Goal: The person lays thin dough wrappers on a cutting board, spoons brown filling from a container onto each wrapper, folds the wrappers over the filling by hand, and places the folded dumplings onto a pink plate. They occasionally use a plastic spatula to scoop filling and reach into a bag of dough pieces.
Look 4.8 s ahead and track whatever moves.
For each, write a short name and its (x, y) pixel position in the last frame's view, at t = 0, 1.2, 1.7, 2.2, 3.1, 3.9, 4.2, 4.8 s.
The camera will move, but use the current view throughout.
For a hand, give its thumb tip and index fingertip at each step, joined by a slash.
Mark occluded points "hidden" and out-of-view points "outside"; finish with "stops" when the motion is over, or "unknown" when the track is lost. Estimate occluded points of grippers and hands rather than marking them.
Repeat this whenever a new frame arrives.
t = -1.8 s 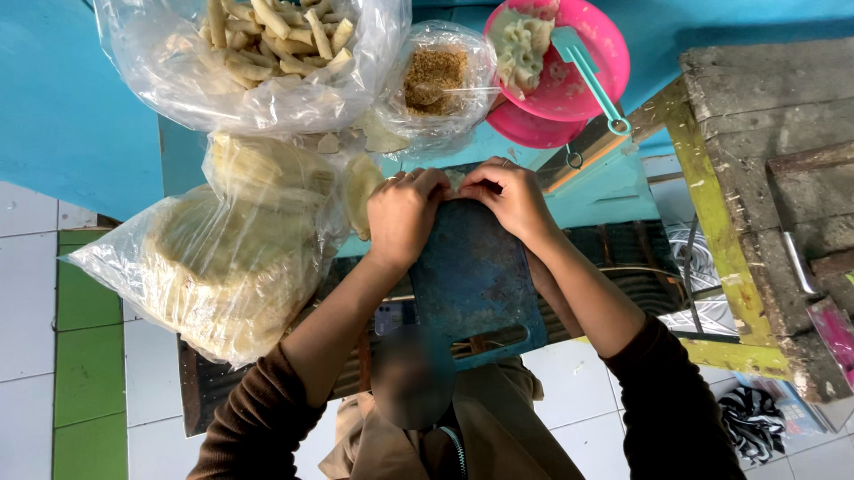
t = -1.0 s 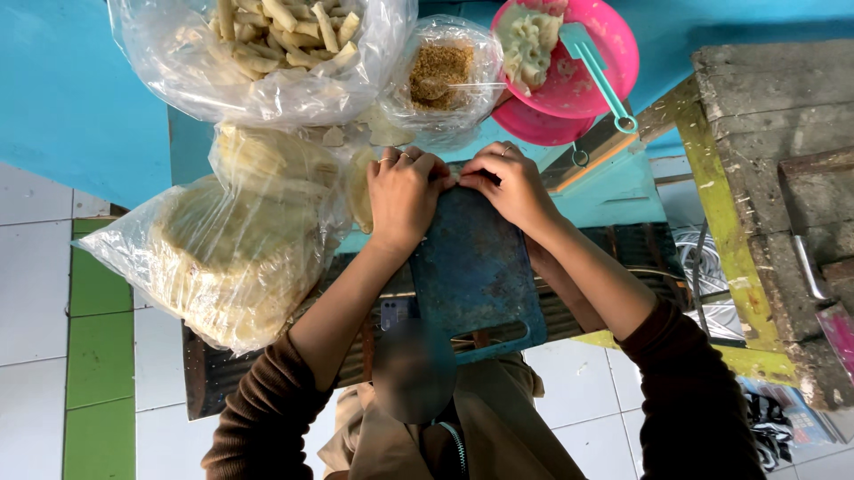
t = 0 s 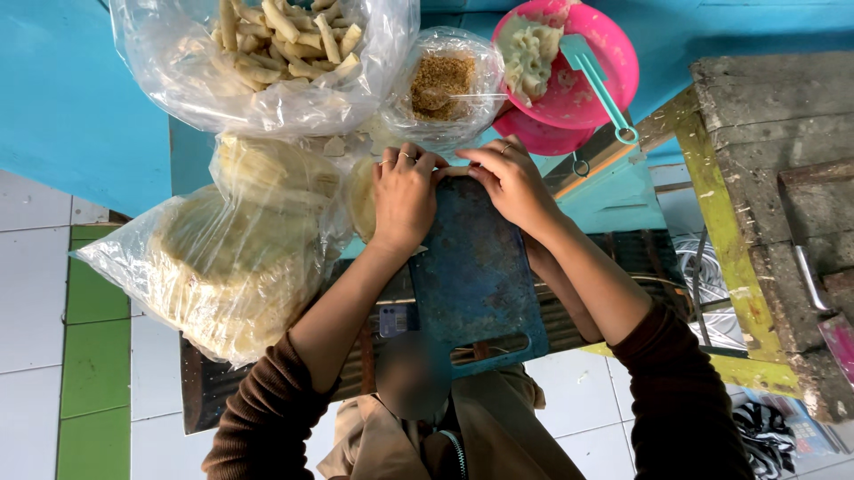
small stack of dough wrappers: (362, 195) (377, 196) (390, 166) (451, 179) (451, 180) (393, 160) (398, 161) (389, 158)
thin dough wrapper: hidden hidden hidden hidden hidden (507, 158) (516, 153) (467, 202)
left hand: (446, 163)/(443, 159) (381, 168)/(359, 145) (383, 148)/(357, 133) (447, 188)/(449, 171) (459, 194)/(440, 169) (371, 165)/(367, 153) (376, 162)/(369, 149) (368, 160)/(363, 146)
right hand: (471, 170)/(461, 150) (474, 160)/(474, 136) (474, 162)/(474, 141) (464, 188)/(468, 171) (477, 187)/(471, 180) (533, 137)/(529, 123) (535, 136)/(544, 111) (444, 230)/(421, 195)

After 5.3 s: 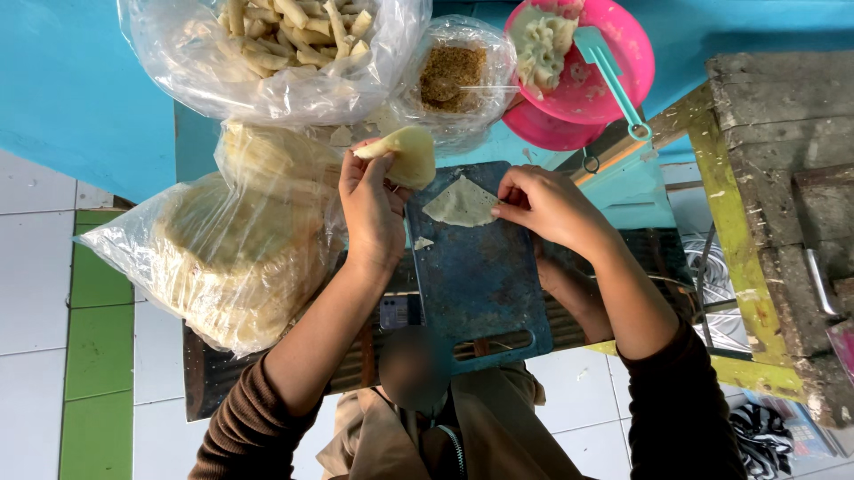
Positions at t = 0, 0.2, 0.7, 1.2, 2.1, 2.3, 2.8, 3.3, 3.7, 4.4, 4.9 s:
small stack of dough wrappers: (407, 156) (407, 155) (434, 168) (467, 180) (404, 169) (393, 159) (402, 162) (463, 186) (473, 179) (458, 195) (415, 165)
thin dough wrapper: hidden hidden hidden hidden (517, 149) (447, 204) (449, 206) (466, 212) stops
thin dough wrapper: hidden hidden hidden hidden hidden hidden hidden hidden hidden (504, 168) (516, 152)
left hand: (384, 155)/(380, 141) (383, 155)/(379, 141) (416, 160)/(423, 154) (458, 192)/(470, 185) (387, 163)/(384, 158) (373, 154)/(369, 150) (383, 156)/(380, 154) (440, 184)/(459, 181) (450, 199)/(470, 185) (438, 187)/(448, 182) (388, 171)/(394, 158)
right hand: (496, 209)/(508, 197) (494, 205)/(506, 194) (492, 181)/(501, 173) (476, 203)/(487, 184) (531, 147)/(530, 139) (471, 221)/(456, 204) (476, 233)/(455, 214) (485, 196)/(485, 182) (482, 197)/(490, 181) (534, 160)/(519, 156) (535, 149)/(528, 143)

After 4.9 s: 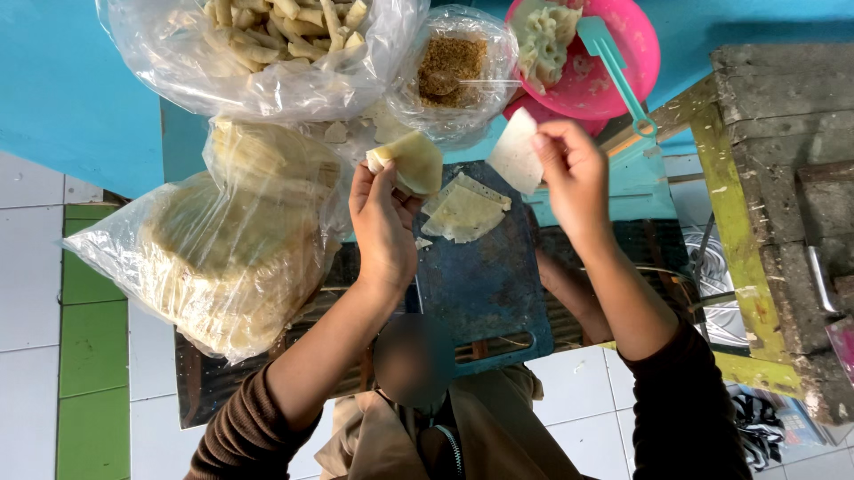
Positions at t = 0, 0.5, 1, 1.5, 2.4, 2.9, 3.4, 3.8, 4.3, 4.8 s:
small stack of dough wrappers: (412, 161) (413, 158) (432, 167) (468, 186) (404, 158) (409, 165) (411, 167) stops
thin dough wrapper: (518, 152) (453, 224) (454, 213) stops
left hand: (385, 167)/(390, 154) (385, 163)/(391, 152) (403, 169)/(413, 159) (455, 190)/(475, 192) (365, 146)/(385, 131) (372, 154)/(394, 139) stops
right hand: (536, 144)/(528, 138) (470, 254)/(450, 242) (495, 185)/(493, 170) (472, 209)/(487, 198) (485, 263)/(453, 250) (480, 214)/(489, 205) (489, 212)/(505, 199) (481, 227)/(496, 219) (483, 220)/(498, 197) (487, 212)/(502, 189)

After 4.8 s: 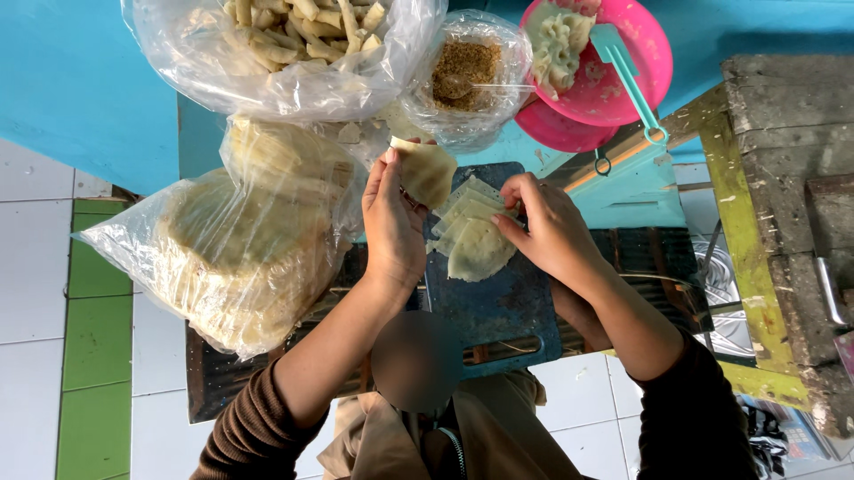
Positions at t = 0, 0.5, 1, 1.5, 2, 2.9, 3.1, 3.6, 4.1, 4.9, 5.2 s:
small stack of dough wrappers: (427, 171) (426, 172) (425, 172) (428, 173) (486, 200) (480, 253) stops
thin dough wrapper: (480, 249) (478, 250) (479, 250) (478, 245) (483, 229) stops
teal plastic spatula: (627, 81) (627, 81) (627, 81) (627, 81) (627, 81) (627, 81) (627, 81) (627, 81) (631, 69) (609, 97) (607, 89)
left hand: (388, 157)/(407, 146) (387, 156)/(407, 146) (386, 156)/(406, 145) (388, 156)/(407, 147) (473, 184)/(481, 183) (452, 255)/(439, 224) (452, 252)/(443, 230) (451, 243)/(443, 236) (451, 252)/(439, 245) stops
right hand: (495, 215)/(510, 192) (491, 233)/(499, 223) (493, 230)/(503, 219) (496, 225)/(506, 209) (513, 198)/(507, 190) (477, 241)/(488, 212) (480, 240)/(492, 206) (570, 123)/(575, 106) (618, 91)/(634, 66) (617, 110)/(615, 96) (623, 106)/(622, 91)

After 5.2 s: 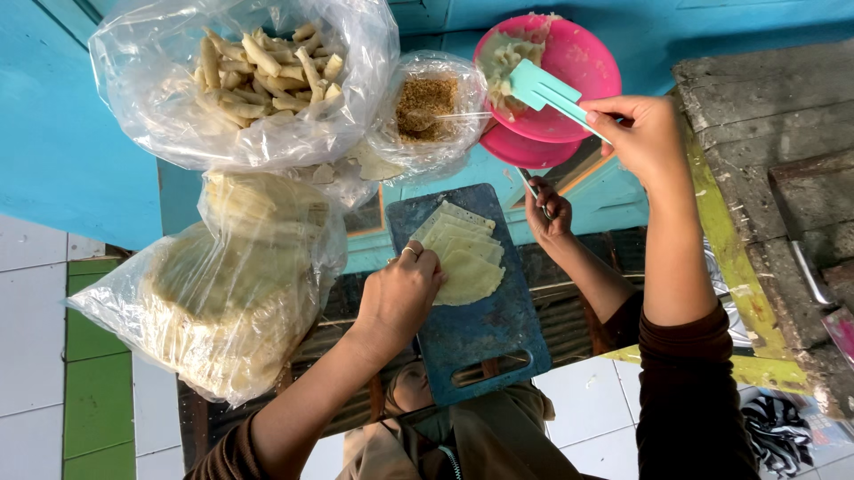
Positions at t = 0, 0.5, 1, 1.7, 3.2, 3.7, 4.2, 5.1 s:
teal plastic spatula: (568, 104) (567, 104) (560, 116) (585, 110) (515, 243) (509, 208) (508, 232) (513, 202)
right hand: (587, 117)/(584, 104) (588, 117)/(584, 103) (579, 126)/(575, 113) (612, 128)/(604, 111) (553, 247)/(543, 233) (544, 217)/(536, 206) (540, 232)/(531, 225) (547, 210)/(537, 199)

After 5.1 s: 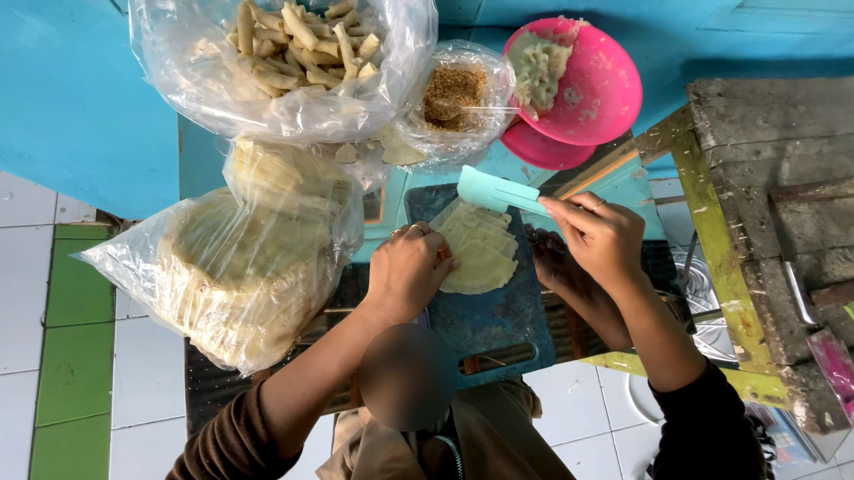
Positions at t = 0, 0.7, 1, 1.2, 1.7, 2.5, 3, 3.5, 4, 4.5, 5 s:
teal plastic spatula: (524, 199) (530, 206) (529, 184) (523, 205) (529, 209) (519, 187) (530, 177) (534, 202) (530, 248) (542, 230) (600, 84)
right hand: (555, 210)/(546, 199) (562, 207)/(553, 199) (566, 195)/(552, 186) (552, 212)/(545, 199) (561, 217)/(552, 205) (548, 195)/(536, 183) (558, 188)/(548, 179) (565, 218)/(551, 205) (560, 258)/(554, 245) (569, 239)/(564, 229) (607, 90)/(602, 75)

